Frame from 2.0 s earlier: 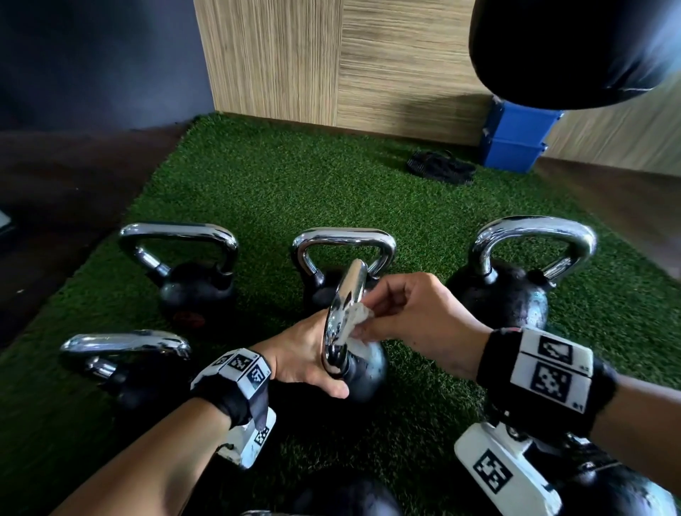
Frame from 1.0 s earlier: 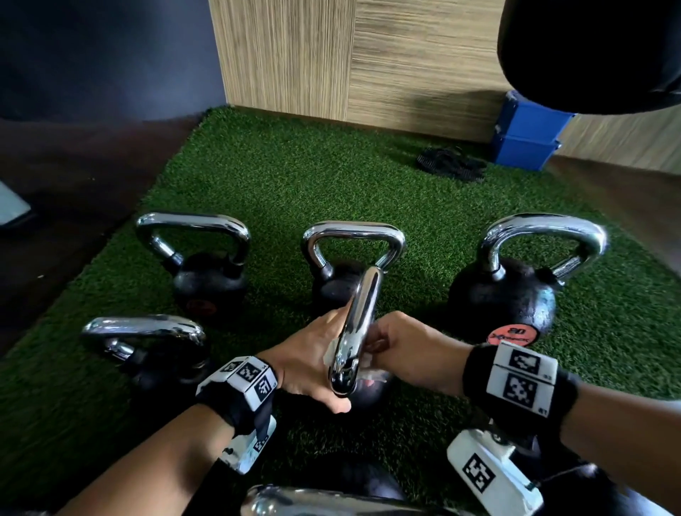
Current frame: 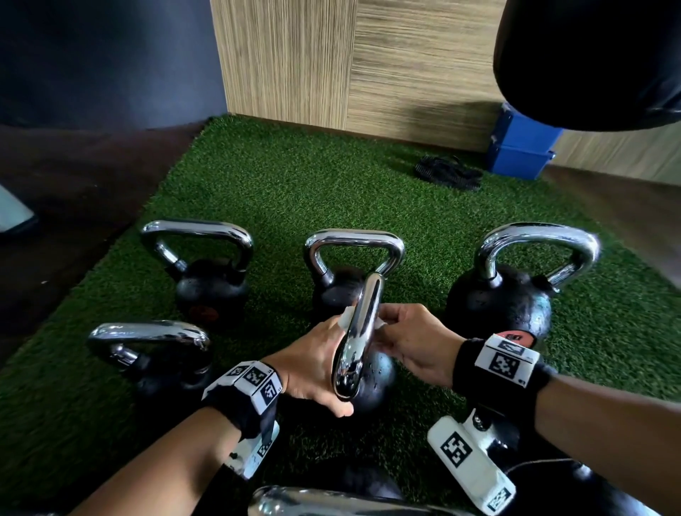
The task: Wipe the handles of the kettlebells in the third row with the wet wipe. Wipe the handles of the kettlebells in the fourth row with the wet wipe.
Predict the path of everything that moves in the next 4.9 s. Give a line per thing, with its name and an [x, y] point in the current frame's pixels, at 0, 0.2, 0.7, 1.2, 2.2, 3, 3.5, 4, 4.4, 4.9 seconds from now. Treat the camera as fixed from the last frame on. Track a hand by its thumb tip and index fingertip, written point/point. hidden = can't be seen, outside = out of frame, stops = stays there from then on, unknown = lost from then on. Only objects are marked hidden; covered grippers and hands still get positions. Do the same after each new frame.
white wet wipe: [349, 318] [351, 311] [359, 294] [350, 305] [419, 372] [426, 389] outside outside outside outside
small chrome-handled black kettlebell: [362, 364] [361, 365] [362, 362] [359, 362] [335, 367] [386, 486] stops
medium chrome-handled black kettlebell: [349, 489] [349, 489] [349, 489] [349, 489] [349, 489] [349, 489] [349, 489] outside outside outside
left hand: [350, 407]/[373, 317] [352, 412]/[372, 317] [351, 412]/[369, 324] [359, 429]/[383, 322] [328, 355]/[391, 296] [244, 397]/[302, 302] outside/[300, 470] outside/[319, 466] outside/[319, 467] outside/[315, 463]
right hand: [361, 332]/[356, 324] [364, 330]/[365, 320] [380, 309]/[375, 307] [369, 316]/[366, 323] [399, 329]/[421, 333] [439, 369]/[426, 379] outside/[395, 493] outside outside outside

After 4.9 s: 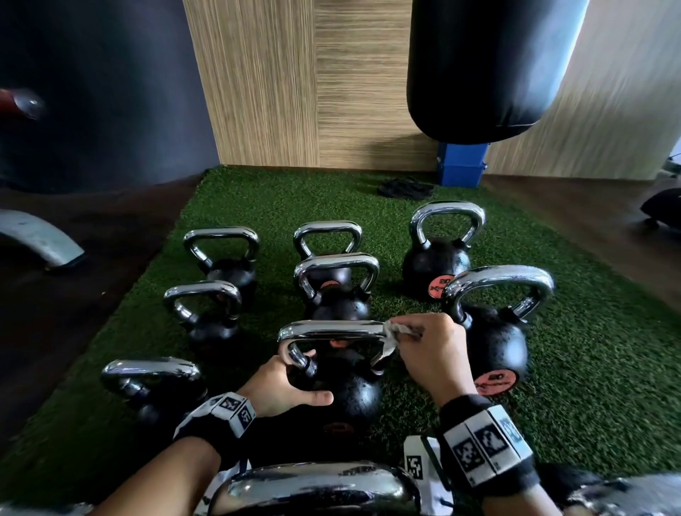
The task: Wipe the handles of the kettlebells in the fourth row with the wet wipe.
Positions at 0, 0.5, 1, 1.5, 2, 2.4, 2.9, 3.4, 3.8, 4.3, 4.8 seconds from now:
white wet wipe: [392, 338] [404, 352] [408, 319] [339, 299] [338, 324] [312, 323] [274, 340] [286, 378] [292, 375] [314, 333] [334, 297]
medium chrome-handled black kettlebell: [336, 378] [339, 378] [340, 377] [340, 377] [342, 378] [342, 376] [339, 378] [338, 376] [341, 376] [338, 364] [339, 364]
left hand: [331, 396]/[314, 351] [331, 398]/[315, 352] [268, 342]/[279, 325] [335, 283]/[344, 282] [336, 312]/[345, 300] [298, 311]/[308, 317] [267, 337]/[281, 330] [281, 373]/[287, 368] [297, 360]/[283, 383] [325, 323]/[313, 335] [327, 308]/[331, 315]
right hand: [400, 333]/[388, 324] [400, 355]/[394, 341] [413, 313]/[405, 302] [333, 292]/[354, 253] [383, 388]/[387, 354] [363, 377]/[368, 369] [364, 377]/[370, 369] [364, 378]/[373, 373] [367, 390]/[379, 380] [358, 397]/[342, 388] [336, 370]/[345, 349]

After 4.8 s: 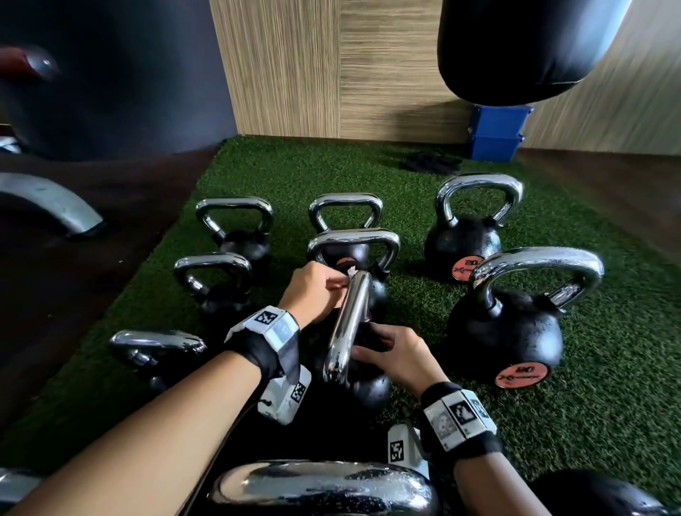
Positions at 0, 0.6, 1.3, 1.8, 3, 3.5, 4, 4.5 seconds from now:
white wet wipe: [350, 273] [347, 284] [318, 364] [320, 395] [389, 299] [370, 313] [373, 288] [364, 281]
left hand: [342, 286]/[346, 293] [335, 295]/[347, 286] [325, 365]/[333, 359] [326, 384]/[336, 375] [307, 369]/[328, 319] [359, 414]/[374, 354] [350, 411]/[358, 355] [347, 404]/[360, 341]
right hand: [349, 352]/[360, 330] [350, 350]/[368, 322] [351, 348]/[366, 323] [349, 350]/[365, 326] [396, 306]/[402, 306] [364, 311]/[373, 310] [376, 293]/[374, 280] [375, 294]/[365, 275]

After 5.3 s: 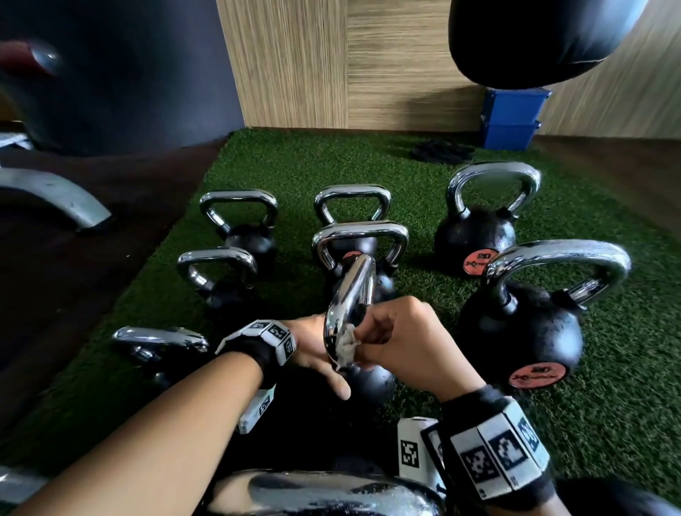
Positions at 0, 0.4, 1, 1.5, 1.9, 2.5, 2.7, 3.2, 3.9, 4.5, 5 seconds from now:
white wet wipe: [347, 345] [353, 364] [350, 367] [355, 348] [359, 323] [374, 295] [374, 297] [372, 312] hidden hidden [420, 398]
medium chrome-handled black kettlebell: [356, 335] [351, 338] [353, 346] [354, 350] [357, 350] [358, 350] [357, 349] [360, 351] [361, 345] [360, 357] [346, 371]
left hand: [359, 384]/[357, 361] [353, 395]/[355, 366] [346, 409]/[370, 363] [347, 419]/[376, 340] [349, 417]/[383, 339] [349, 411]/[360, 364] [347, 411]/[368, 354] [347, 416]/[372, 328] [354, 381]/[344, 336] [295, 334]/[332, 302] [224, 444]/[274, 400]
right hand: [353, 355]/[359, 344] [364, 366]/[355, 359] [355, 357]/[333, 358] [348, 363]/[340, 348] [345, 335]/[348, 324] [371, 294]/[370, 296] [374, 293]/[370, 300] [368, 313]/[372, 324] [376, 283]/[350, 272] [423, 316]/[413, 312] [413, 409]/[381, 381]

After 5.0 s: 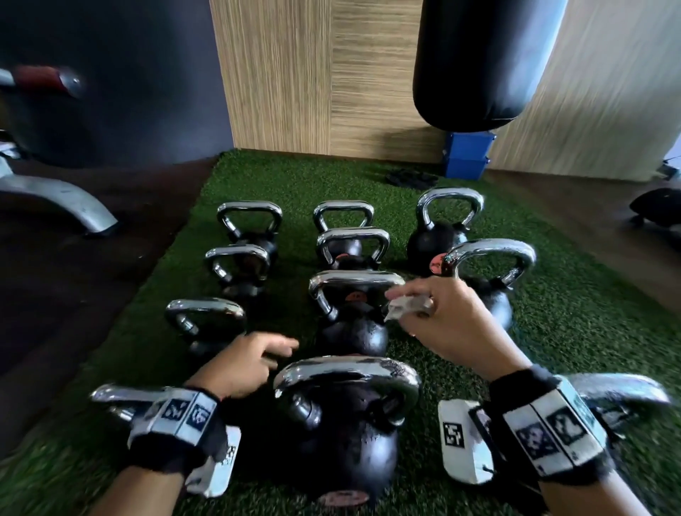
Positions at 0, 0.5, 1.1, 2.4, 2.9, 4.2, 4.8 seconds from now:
white wet wipe: [406, 307] [368, 359] [384, 373] [416, 441] [342, 387] [271, 376] [280, 405]
large chrome-handled black kettlebell: [346, 428] [342, 426] [342, 426] [346, 428] [345, 468] [345, 425] [345, 430]
left hand: [267, 373]/[301, 344] [338, 437]/[326, 385] [334, 428]/[326, 383] [295, 451]/[305, 426] [321, 369]/[344, 364] [265, 386]/[267, 368] [297, 414]/[287, 397]
right hand: [403, 314]/[385, 301] [370, 369]/[349, 339] [401, 371]/[373, 368] [406, 434]/[408, 435] [342, 393]/[370, 381] [367, 414]/[379, 397] [369, 434]/[381, 411]

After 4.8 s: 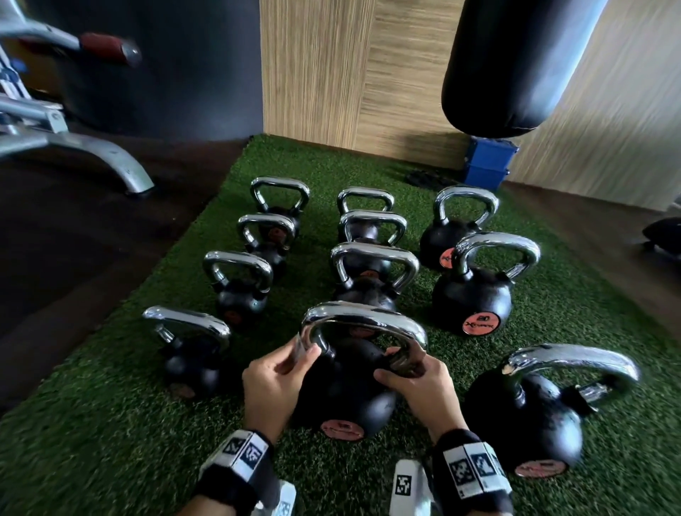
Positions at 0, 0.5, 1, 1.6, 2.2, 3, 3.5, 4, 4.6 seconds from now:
white wet wipe: [302, 343] [354, 310] [356, 292] [362, 293] [352, 364] [342, 317] [374, 299] [391, 327] [386, 309]
left hand: [316, 351]/[308, 338] [354, 314]/[354, 315] [361, 295]/[364, 297] [365, 292]/[363, 290] [355, 372]/[352, 360] [340, 317]/[334, 316] [346, 317]/[357, 300] [372, 415]/[356, 336] [356, 415]/[371, 338]
right hand: [375, 376]/[387, 360] [386, 388]/[370, 388] [360, 358]/[365, 335] [361, 358]/[366, 335] [357, 355]/[366, 333] [369, 324]/[372, 302] [374, 309]/[379, 293] [387, 327]/[396, 321] [381, 311]/[390, 299]

